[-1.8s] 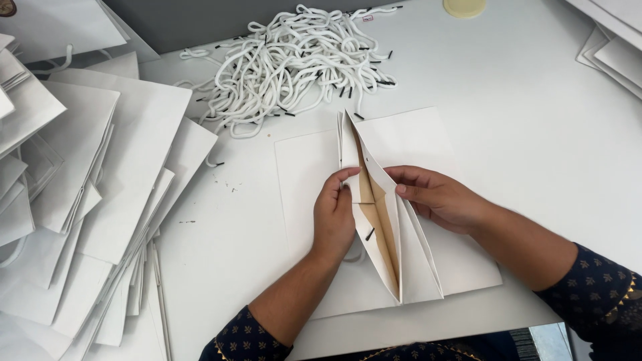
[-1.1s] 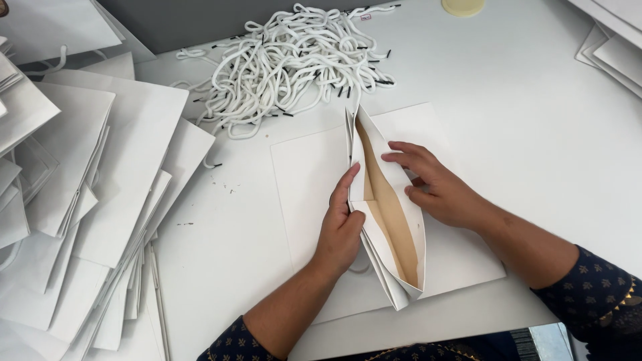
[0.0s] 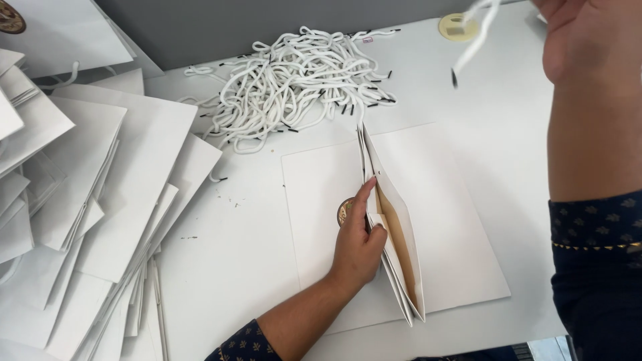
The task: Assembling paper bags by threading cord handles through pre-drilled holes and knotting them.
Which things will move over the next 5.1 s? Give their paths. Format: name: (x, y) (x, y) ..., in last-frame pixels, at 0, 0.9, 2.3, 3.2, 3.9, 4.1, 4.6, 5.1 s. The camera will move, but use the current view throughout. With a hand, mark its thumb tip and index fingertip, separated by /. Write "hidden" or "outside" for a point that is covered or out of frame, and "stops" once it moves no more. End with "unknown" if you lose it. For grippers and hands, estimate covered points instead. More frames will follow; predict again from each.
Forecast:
white cord with black tips: (483, 25) (473, 149) (472, 152) (452, 157) (543, 162) (429, 192) (429, 197) (424, 199)
left hand: (377, 232)/(374, 181) (376, 229)/(372, 178) (387, 225)/(377, 176) stops
right hand: outside/(558, 8) (449, 158)/(439, 149) (390, 168)/(388, 165) (394, 172)/(389, 171) (620, 163)/(622, 169) (455, 227)/(456, 227) (418, 247)/(416, 250) (404, 258)/(404, 254)

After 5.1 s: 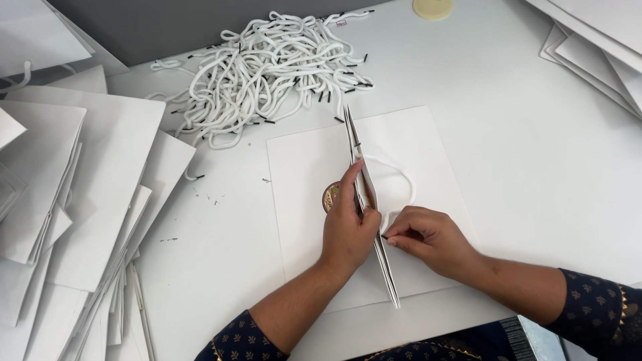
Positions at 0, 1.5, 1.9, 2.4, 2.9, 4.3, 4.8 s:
white paper bag with round logo: (373, 208) (378, 209) (374, 213) (374, 213) (373, 211) (164, 84) hidden
white cord with black tips: (408, 183) (412, 181) (400, 195) (400, 198) (456, 154) (73, 30) hidden
left hand: (369, 211)/(357, 161) (364, 212)/(360, 161) (363, 216)/(358, 167) (362, 217)/(358, 167) (362, 215)/(354, 166) outside unknown
right hand: (391, 243)/(391, 239) (409, 243)/(388, 235) (406, 193)/(388, 172) (398, 168)/(390, 157) (469, 124)/(463, 143) unknown

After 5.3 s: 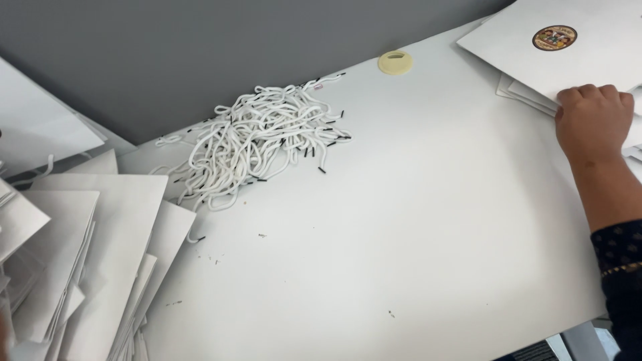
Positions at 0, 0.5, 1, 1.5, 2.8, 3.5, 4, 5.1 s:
white paper bag with round logo: (562, 45) (410, 219) (362, 261) (365, 263) (354, 262) (361, 258) (366, 258) (352, 267)
white cord with black tips: hidden hidden hidden hidden hidden (320, 229) hidden (269, 284)
messy stack of white paper bags with handles: (70, 261) (70, 261) (70, 261) (70, 261) (70, 261) (70, 261) (70, 261) outside
right hand: (573, 113)/(567, 110) (413, 321)/(390, 286) (415, 234)/(421, 219) (371, 295)/(361, 265) unknown

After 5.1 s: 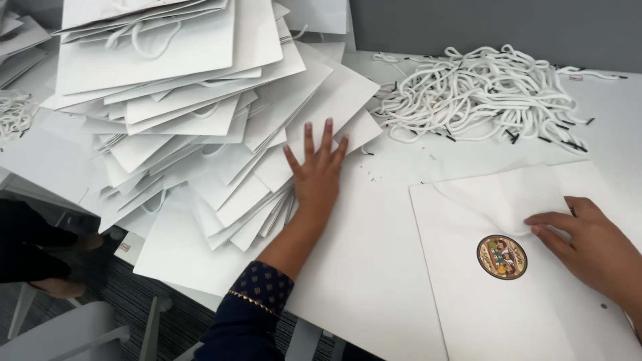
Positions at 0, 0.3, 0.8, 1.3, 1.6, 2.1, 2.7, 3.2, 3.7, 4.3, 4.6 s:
white paper bag with round logo: (148, 48) (147, 52) (84, 44) (66, 34) hidden hidden hidden hidden hidden hidden hidden
white cord with black tips: (152, 52) (155, 57) (86, 51) (56, 43) hidden hidden hidden hidden hidden hidden hidden
white paper bag with round logo: (522, 266) (522, 266) (522, 266) (522, 266) (522, 266) (531, 272) (516, 253) (513, 244) (517, 249) (512, 253) (530, 238)
white cord with black tips: (481, 215) (481, 215) (481, 215) (481, 215) (481, 215) (552, 230) (525, 247) (539, 242) (578, 215) (571, 219) (593, 207)
messy stack of white paper bags with handles: (216, 120) (218, 125) (155, 109) (135, 101) (334, 109) stops
left hand: (346, 168)/(353, 135) (310, 150)/(342, 129) (244, 136)/(271, 120) (226, 134)/(251, 104) (316, 168)/(299, 137) (516, 229)/(503, 207) (485, 190)/(501, 184) (519, 200)/(528, 188) (562, 271)/(563, 264) (560, 285)/(572, 282) (574, 276)/(576, 271)
right hand: (538, 230)/(533, 221) (548, 232)/(543, 223) (546, 235)/(540, 225) (536, 240)/(528, 229) (531, 231)/(533, 203) (565, 224)/(578, 187) (553, 209)/(560, 182) (561, 195)/(558, 178) (593, 191)/(573, 178) (578, 196)/(562, 183) (620, 259)/(609, 222)

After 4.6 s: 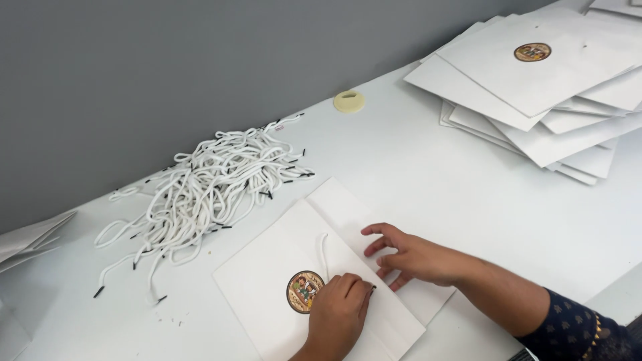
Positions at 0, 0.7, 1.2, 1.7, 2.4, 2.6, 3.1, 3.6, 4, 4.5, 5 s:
white paper bag with round logo: (331, 286) (328, 296) (326, 295) (325, 295) (322, 299) (327, 296) (334, 297) (327, 298) (335, 300) (333, 306) (332, 308)
white cord with black tips: (325, 263) (315, 266) (314, 263) (315, 262) (311, 266) (313, 265) (321, 269) (299, 290) (304, 293) hidden hidden
left hand: (370, 293)/(368, 289) (365, 291)/(361, 290) (356, 290)/(359, 282) (355, 287)/(357, 283) (358, 291)/(357, 278) (358, 294)/(353, 287) (363, 297)/(364, 282) (305, 276)/(291, 275) (304, 271)/(298, 276) (322, 284)/(293, 261) (301, 295)/(294, 275)
right hand: (379, 263)/(362, 237) (391, 286)/(393, 274) (382, 283)/(372, 276) (381, 284)/(369, 279) (380, 268)/(370, 266) (376, 289)/(366, 281) (378, 284)/(377, 284) (376, 265)/(366, 264) (378, 276)/(370, 269) (361, 331)/(329, 315) (339, 313)/(324, 292)

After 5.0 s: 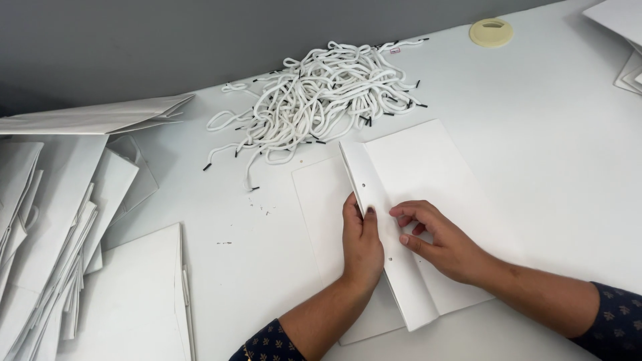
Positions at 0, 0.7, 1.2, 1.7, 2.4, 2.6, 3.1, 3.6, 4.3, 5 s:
white cord with black tips: hidden (349, 210) (350, 198) (347, 195) (341, 188) (339, 185) (347, 186) stops
white cord with black tips: hidden hidden hidden hidden (407, 97) (405, 94) (429, 98) (396, 119) stops
left hand: (369, 210)/(366, 191) (390, 204)/(367, 178) (383, 212)/(390, 177) (374, 212)/(373, 189) (365, 209)/(361, 191) (366, 208)/(364, 187) (384, 206)/(383, 184) (380, 204)/(382, 180) (378, 209)/(378, 184) (377, 209)/(378, 185)
right hand: (404, 236)/(392, 214) (408, 234)/(395, 212) (409, 221)/(399, 209) (398, 211)/(395, 172) (414, 109)/(417, 102) (418, 97)/(420, 96) (479, 84)/(476, 82) (401, 166)/(405, 164) (419, 178)/(418, 179) (410, 171)/(411, 121)

